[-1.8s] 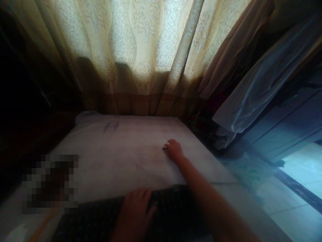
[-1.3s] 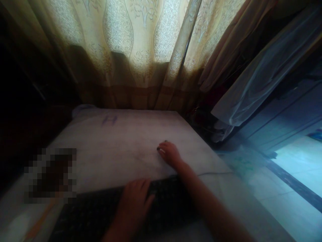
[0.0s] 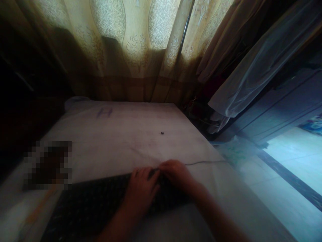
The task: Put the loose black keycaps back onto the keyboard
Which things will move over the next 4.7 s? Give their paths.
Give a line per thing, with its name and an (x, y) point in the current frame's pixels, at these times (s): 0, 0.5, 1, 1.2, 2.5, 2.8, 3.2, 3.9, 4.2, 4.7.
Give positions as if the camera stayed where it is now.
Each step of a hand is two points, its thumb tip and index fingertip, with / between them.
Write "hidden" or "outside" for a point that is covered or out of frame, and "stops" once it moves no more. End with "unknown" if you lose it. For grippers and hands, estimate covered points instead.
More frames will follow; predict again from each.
right hand: (162, 171)/(157, 172) (162, 172)/(157, 172) (168, 175)/(158, 173) (168, 175)/(158, 173) unknown

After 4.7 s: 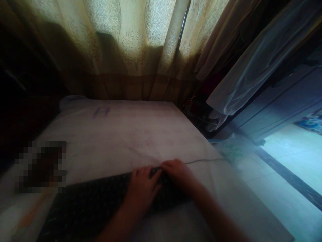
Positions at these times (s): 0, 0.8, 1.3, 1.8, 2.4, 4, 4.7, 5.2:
black wired keyboard: (123, 198) (123, 198) (123, 198) (131, 203) (161, 158) (168, 155) stops
black smartphone: (42, 167) (42, 167) (42, 167) (42, 167) (42, 167) (45, 160) (46, 160) (48, 161)
left hand: (157, 183)/(161, 172) (158, 184)/(160, 172) (132, 192)/(131, 172) (74, 211)/(72, 190) (130, 161)/(126, 151) (48, 159)/(40, 157) unknown
right hand: (164, 170)/(161, 171) (165, 173)/(159, 170) (181, 166)/(176, 159) (180, 171)/(179, 165) (192, 143)/(192, 141) (162, 175)/(158, 169) (162, 177)/(157, 170) (165, 172)/(159, 166)

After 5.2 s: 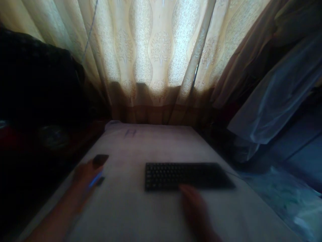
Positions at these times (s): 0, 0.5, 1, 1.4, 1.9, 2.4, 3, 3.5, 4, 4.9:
black wired keyboard: (185, 176) (185, 176) (185, 176) (185, 176) (185, 176) (188, 176) (173, 194) (168, 213) (175, 210) (162, 187)
right hand: (186, 195)/(179, 188) (191, 192)/(183, 183) (229, 183)/(229, 177) (231, 182)/(231, 176) (232, 177)/(232, 172) (227, 177)/(228, 173) (224, 193)/(223, 190) (228, 203)/(225, 202) unknown

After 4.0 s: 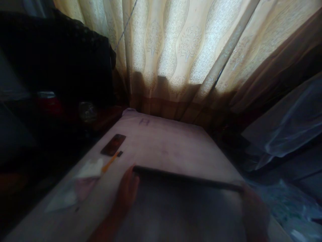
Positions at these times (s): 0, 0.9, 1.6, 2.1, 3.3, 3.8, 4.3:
black wired keyboard: (185, 179) (171, 167) (172, 167) (171, 167) (172, 168) (178, 164) (176, 178)
left hand: (135, 177)/(136, 167) (138, 155)/(138, 158) (138, 156)/(139, 159) (138, 156)/(139, 158) (139, 156)/(139, 157) (136, 155)/(137, 151) (129, 171)/(130, 166)

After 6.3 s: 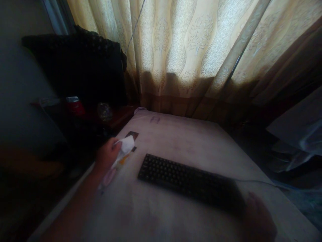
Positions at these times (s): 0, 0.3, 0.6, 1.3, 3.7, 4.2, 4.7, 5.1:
black wired keyboard: (187, 182) (187, 182) (187, 182) (187, 182) (184, 167) (186, 166) (180, 168) (183, 170)
white wipe: (125, 146) (159, 165) (181, 180) (234, 190) (240, 166) (240, 165) (228, 163) (220, 165)
left hand: (120, 144)/(120, 143) (153, 158)/(153, 158) (180, 176)/(180, 179) (147, 163)/(146, 160) unknown

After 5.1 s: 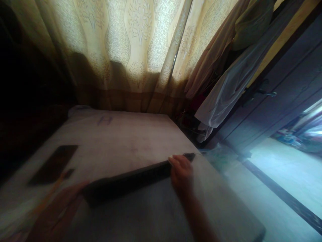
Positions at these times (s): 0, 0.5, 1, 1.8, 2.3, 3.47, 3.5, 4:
white wipe: (172, 159) (173, 157) (171, 158) (148, 164) (133, 170) (103, 178) (105, 177) (141, 167)
right hand: (175, 165)/(167, 158) (177, 165)/(170, 158) (173, 168)/(165, 159) (154, 175)/(144, 170) (135, 183)/(123, 178) (101, 192)/(90, 189) (105, 191)/(94, 188) (145, 179)/(133, 175)

